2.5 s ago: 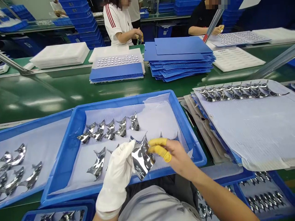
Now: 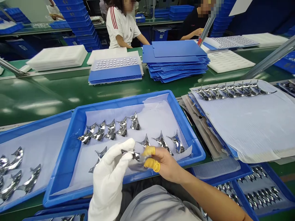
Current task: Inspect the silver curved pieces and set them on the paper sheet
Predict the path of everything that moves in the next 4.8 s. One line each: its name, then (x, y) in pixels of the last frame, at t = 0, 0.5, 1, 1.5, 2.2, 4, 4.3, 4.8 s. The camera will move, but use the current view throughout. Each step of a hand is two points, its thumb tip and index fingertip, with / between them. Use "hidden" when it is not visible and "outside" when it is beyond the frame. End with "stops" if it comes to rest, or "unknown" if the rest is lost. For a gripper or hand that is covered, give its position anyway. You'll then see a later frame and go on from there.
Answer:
silver curved piece: (135, 157) (145, 123) (146, 122) (144, 118) stops
silver curved piece: (99, 158) (99, 158) (99, 158) (95, 163) (129, 152) (274, 88) (264, 89) hidden
left hand: (127, 153)/(126, 143) (103, 148)/(106, 139) (88, 145)/(90, 138) (99, 136)/(99, 135) (121, 152)/(125, 139) unknown
right hand: (142, 162)/(144, 167) (146, 130)/(147, 134) (138, 118)/(141, 115) (148, 129)/(150, 135) (134, 151)/(136, 156) (272, 85)/(281, 83) (265, 85)/(273, 83) unknown

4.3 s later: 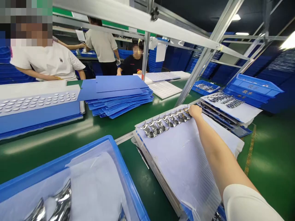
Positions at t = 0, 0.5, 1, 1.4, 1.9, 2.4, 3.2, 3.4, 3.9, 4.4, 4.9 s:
silver curved piece: (189, 111) hidden hidden hidden (163, 156) stops

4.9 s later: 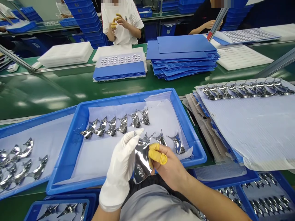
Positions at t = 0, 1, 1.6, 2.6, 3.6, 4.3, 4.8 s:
silver curved piece: (142, 160) (146, 155) (144, 156) (157, 157) (154, 146) (137, 156) (157, 110)
left hand: (140, 137)/(140, 132) (141, 142)/(144, 129) (135, 140)/(138, 133) (155, 160)/(147, 138) (145, 147)/(141, 137) (131, 134)/(133, 132) unknown
right hand: (148, 152)/(150, 160) (148, 154)/(150, 161) (149, 153)/(152, 161) (158, 156)/(161, 159) (161, 151)/(158, 158) (142, 154)/(146, 157) (155, 112)/(157, 113)

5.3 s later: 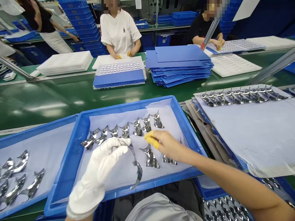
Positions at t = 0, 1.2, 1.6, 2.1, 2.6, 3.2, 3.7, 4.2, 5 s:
silver curved piece: hidden (141, 172) (142, 173) (145, 176) (140, 172) (143, 177) (147, 168) (143, 165) (140, 174)
right hand: (149, 138)/(147, 143) (147, 180)/(153, 193) (148, 168)/(151, 176) (146, 161)/(148, 167) (144, 171)/(148, 176) (146, 179)/(150, 181) (151, 172)/(154, 178) (152, 169)/(153, 179) (146, 168)/(150, 172)

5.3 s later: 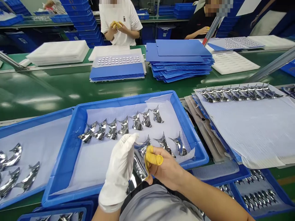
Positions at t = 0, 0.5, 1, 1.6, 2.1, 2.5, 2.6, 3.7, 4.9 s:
silver curved piece: (140, 165) (156, 127) (167, 113) stops
silver curved piece: (150, 145) (150, 145) (150, 145) (133, 151) (132, 160) (139, 165) (141, 165) (138, 168) (140, 169)
right hand: (145, 154)/(148, 163) (156, 128)/(157, 133) (161, 114)/(164, 110) (144, 145)/(134, 149) (143, 170)/(137, 173) (144, 163)/(149, 169) (145, 160)/(150, 167) (142, 155)/(147, 163) (141, 169)/(146, 171)

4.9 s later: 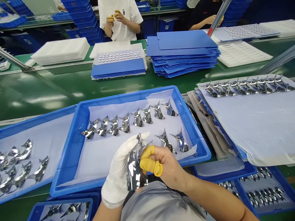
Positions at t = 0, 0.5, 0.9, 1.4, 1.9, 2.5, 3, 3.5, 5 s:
silver curved piece: (136, 165) (140, 154) (134, 151) (136, 160) (90, 154) (86, 157) (82, 160) stops
silver curved piece: (165, 141) (165, 141) (165, 141) (165, 141) (165, 141) (145, 138) (131, 151) (139, 155) (137, 157)
right hand: (138, 165)/(144, 167) (147, 154)/(148, 159) (145, 159)/(143, 164) (139, 154)/(143, 160) (150, 139)/(147, 135) (153, 138)/(147, 137) (142, 161)/(134, 159) (142, 155)/(144, 158) (144, 152)/(146, 156)

